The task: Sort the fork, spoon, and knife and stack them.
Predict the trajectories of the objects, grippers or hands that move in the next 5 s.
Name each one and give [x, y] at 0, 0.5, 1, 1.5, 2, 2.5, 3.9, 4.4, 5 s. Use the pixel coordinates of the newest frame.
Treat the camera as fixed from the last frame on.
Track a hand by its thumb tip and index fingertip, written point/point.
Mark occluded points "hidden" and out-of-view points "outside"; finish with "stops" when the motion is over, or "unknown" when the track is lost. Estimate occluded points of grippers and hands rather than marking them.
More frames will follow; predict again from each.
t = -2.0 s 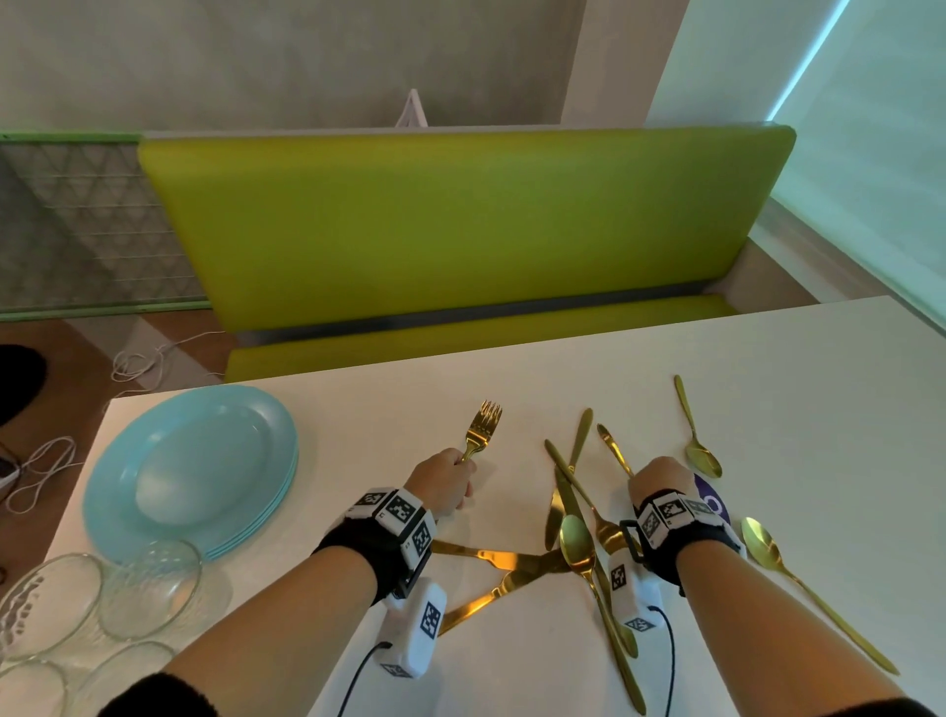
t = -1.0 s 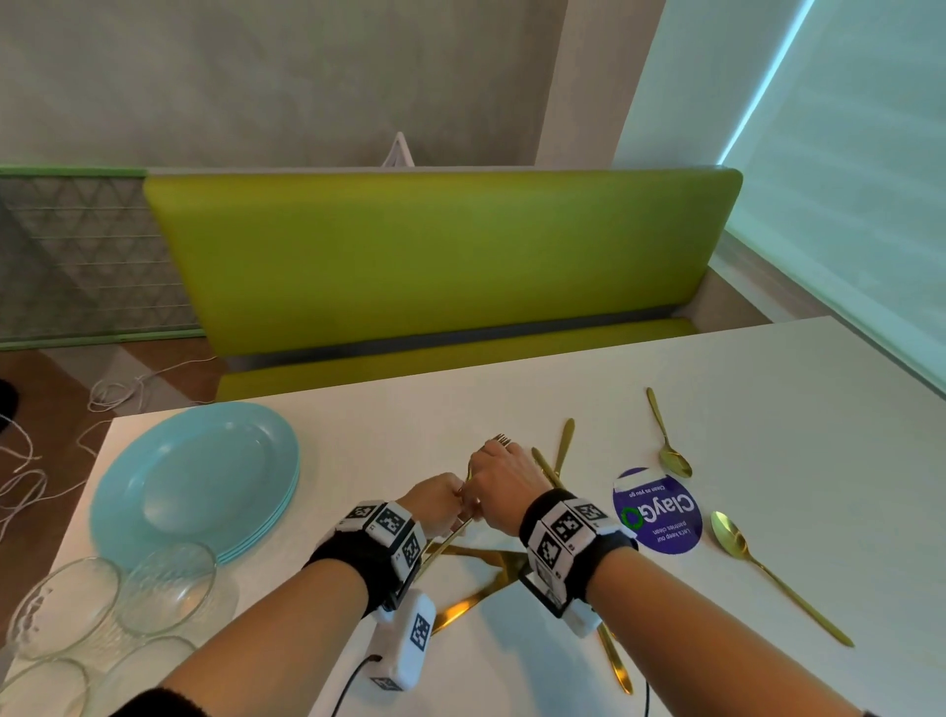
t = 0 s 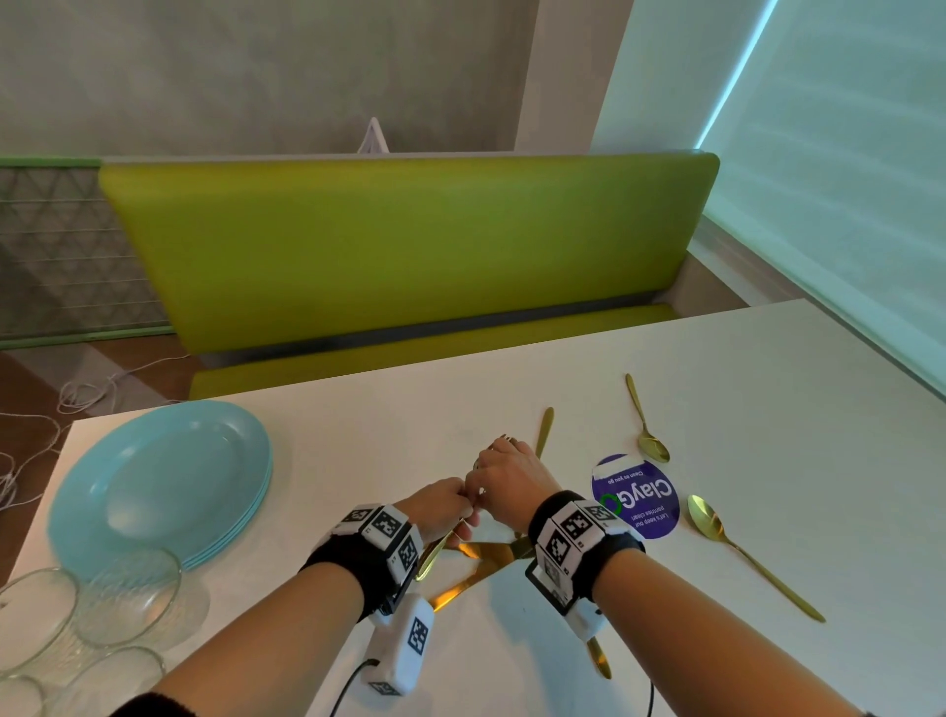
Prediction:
bunch of gold forks and spoons: [440, 547] [474, 457] [466, 457] [448, 449] [421, 502] [364, 639] [482, 558] [462, 557] [490, 537]
gold fork: [538, 472] [538, 472] [550, 472] [557, 471] [381, 597] hidden hidden hidden hidden
gold spoon: [561, 567] [561, 567] [561, 567] [561, 567] [561, 567] [561, 567] [565, 575] [553, 570] [524, 532]
left hand: [461, 512]/[481, 509] [469, 478]/[473, 489] [453, 479]/[466, 491] [437, 473]/[441, 484] [404, 532]/[404, 550] [393, 606]/[407, 623] [476, 577]/[490, 573] [470, 561]/[475, 567] [500, 530]/[508, 541]
right hand: [468, 490]/[463, 490] [547, 465]/[556, 468] [560, 488]/[573, 490] [575, 469]/[575, 467] [449, 537]/[451, 534] [407, 630]/[412, 620] [576, 582]/[579, 577] [565, 577]/[574, 575] [522, 527]/[525, 544]

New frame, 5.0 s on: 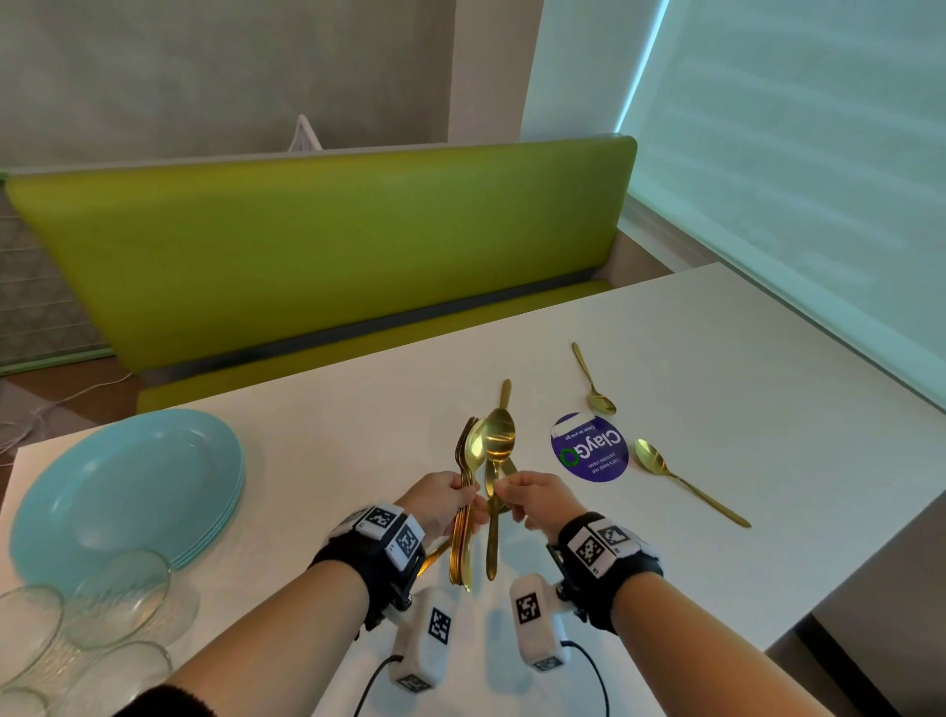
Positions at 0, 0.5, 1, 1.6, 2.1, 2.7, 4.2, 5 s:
bunch of gold forks and spoons: [464, 495] [503, 478] [515, 467] [518, 459] [521, 454] [509, 429] [449, 428] [413, 472]
gold spoon: [494, 485] [519, 462] hidden hidden hidden hidden hidden hidden
gold spoon: [687, 482] [687, 482] [687, 482] [672, 479] [599, 442] [527, 418] hidden hidden
gold spoon: [591, 383] [591, 383] [591, 383] [591, 383] [591, 383] [591, 383] [577, 382] [472, 514]
left hand: [472, 488]/[481, 495] [518, 486]/[522, 480] [537, 480]/[535, 468] [540, 462]/[541, 455] [538, 452]/[542, 450] [531, 430]/[532, 421] [472, 422]/[474, 414] [426, 489]/[429, 481]
right hand: [492, 482]/[496, 496] [520, 480]/[520, 486] [588, 456]/[591, 464] [687, 488]/[683, 494] [595, 441]/[592, 448] [525, 419]/[526, 423] [591, 392]/[592, 399] [521, 515]/[517, 500]

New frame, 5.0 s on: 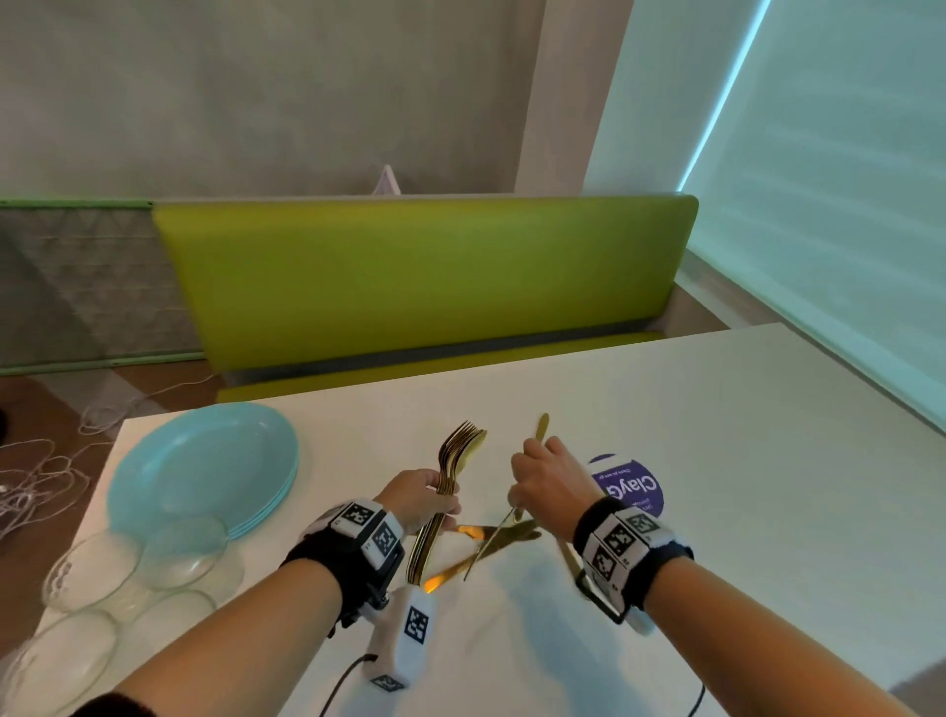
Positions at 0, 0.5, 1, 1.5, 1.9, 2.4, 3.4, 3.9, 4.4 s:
bunch of gold forks and spoons: [445, 488] [307, 683] outside outside outside outside outside stops
left hand: [454, 501]/[458, 494] outside/[329, 700] outside outside outside outside [388, 624]/[390, 597] [458, 574]/[447, 563] [452, 576]/[446, 569]
right hand: [543, 541]/[540, 525] outside outside outside outside outside [472, 593]/[466, 581] [588, 531]/[588, 526] [581, 519]/[580, 518]

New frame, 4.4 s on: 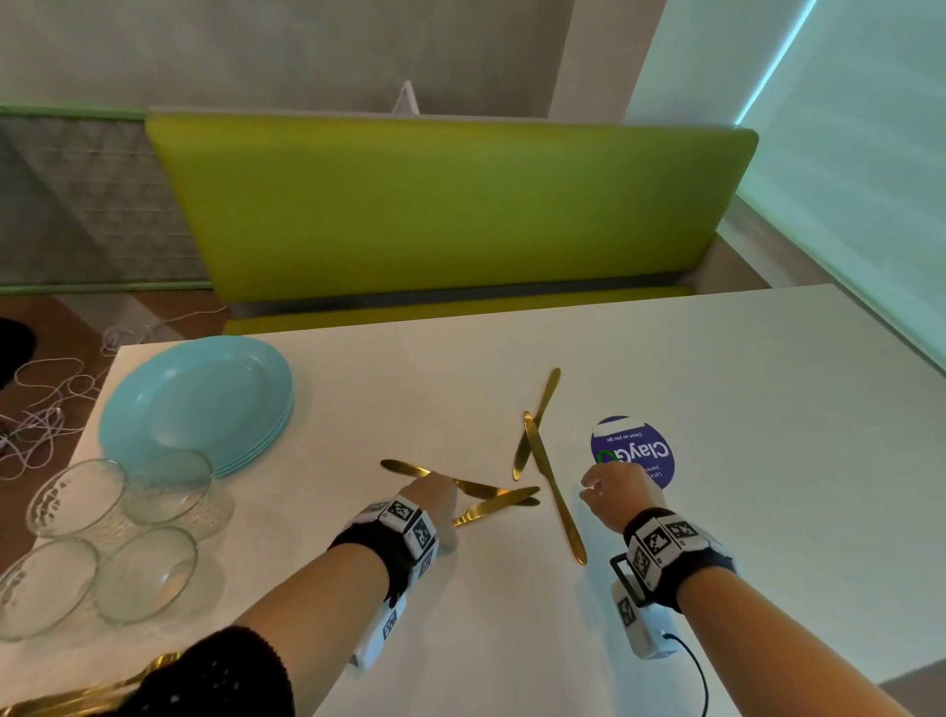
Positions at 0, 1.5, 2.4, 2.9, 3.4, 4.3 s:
gold knife: [470, 516] [440, 413] [460, 411] [454, 412] [430, 408] [419, 408]
gold knife: [554, 488] [550, 476] [467, 422] [463, 408] hidden hidden
left hand: [445, 528]/[440, 520] [445, 418]/[446, 423] [461, 413]/[474, 427] [445, 421]/[461, 435] [428, 415]/[436, 435] [413, 419]/[427, 430]
right hand: [584, 482]/[584, 479] [554, 489]/[568, 485] [468, 431]/[468, 445] [487, 421]/[500, 433] [551, 405]/[533, 399] [521, 428]/[534, 425]

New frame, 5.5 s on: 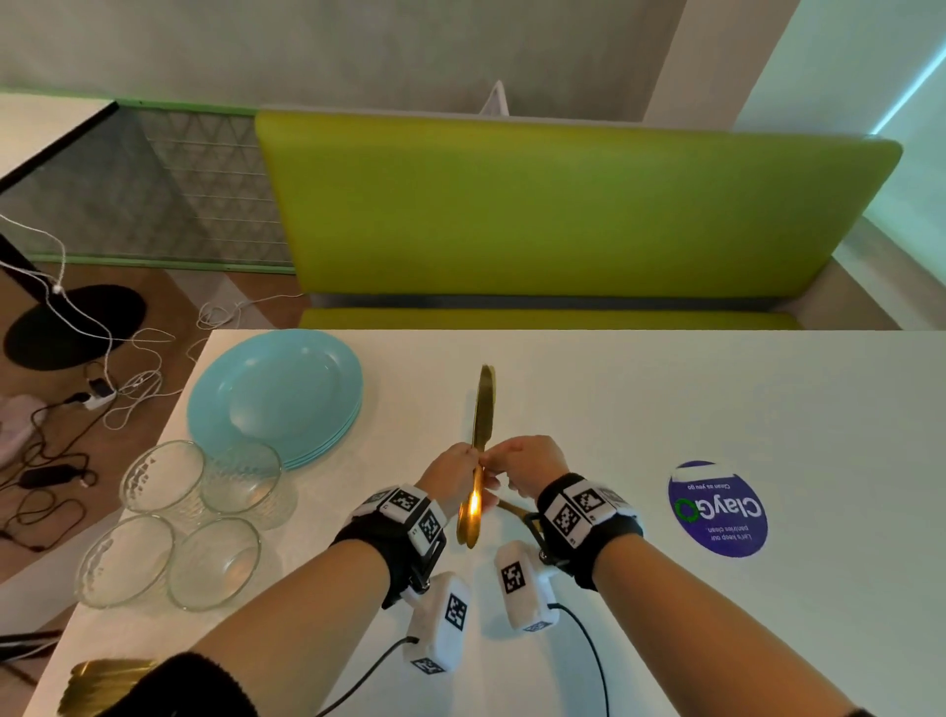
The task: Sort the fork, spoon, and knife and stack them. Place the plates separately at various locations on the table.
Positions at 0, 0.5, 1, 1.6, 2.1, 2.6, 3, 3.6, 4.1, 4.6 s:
gold knife: [479, 451] [438, 451] [427, 480] [363, 631] outside outside outside outside outside outside
gold knife: [525, 516] [508, 507] [492, 546] outside hidden hidden hidden hidden hidden hidden
left hand: [473, 454]/[488, 464] [432, 461]/[447, 471] [423, 499]/[432, 508] [320, 690]/outside outside outside outside outside outside [129, 601]/[140, 588]
right hand: [482, 454]/[483, 464] [514, 510]/[518, 504] [494, 556]/[509, 541] [363, 695]/[372, 688] outside outside outside outside outside [258, 652]/[283, 636]

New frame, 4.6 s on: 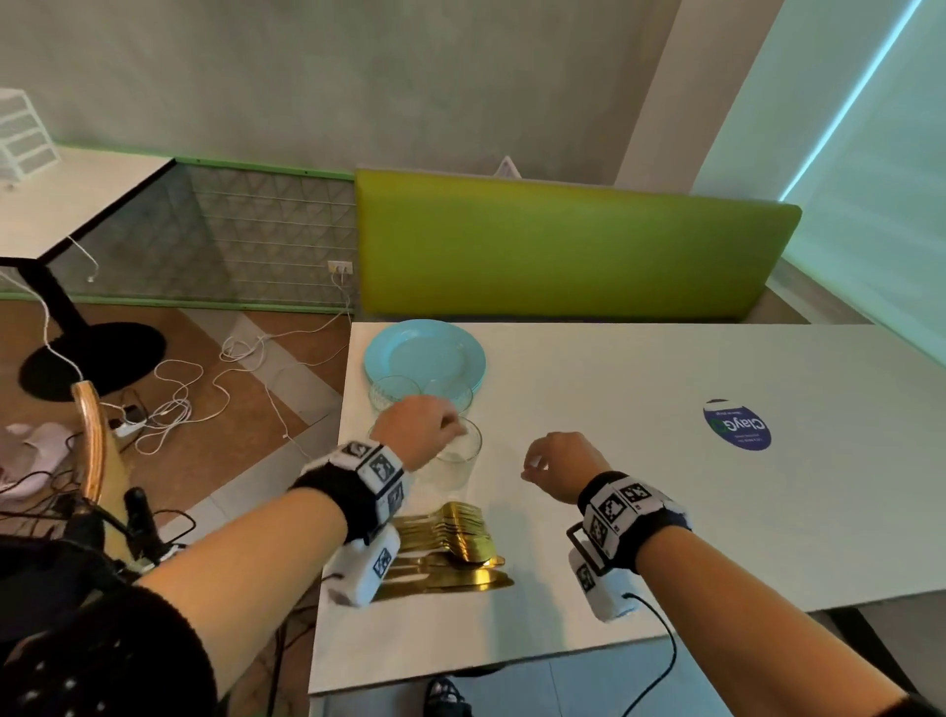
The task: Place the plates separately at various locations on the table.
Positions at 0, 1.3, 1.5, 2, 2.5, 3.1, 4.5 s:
stack of light blue plates: [424, 361] [426, 367] [433, 343] [526, 299] [637, 404] [591, 385] [592, 394]
light blue plate: hidden hidden hidden hidden [656, 395] [748, 471] [680, 528]
left hand: [467, 422]/[454, 427] [372, 377]/[364, 366] [380, 351]/[371, 332] [463, 293]/[459, 282] [576, 359]/[578, 375] [544, 351]/[520, 365] [544, 357]/[521, 368]
right hand: [522, 466]/[525, 466] [470, 374]/[482, 366] [478, 355]/[492, 343] [586, 324]/[599, 317] [728, 448]/[730, 457] [820, 522]/[808, 527] [710, 588]/[715, 596]

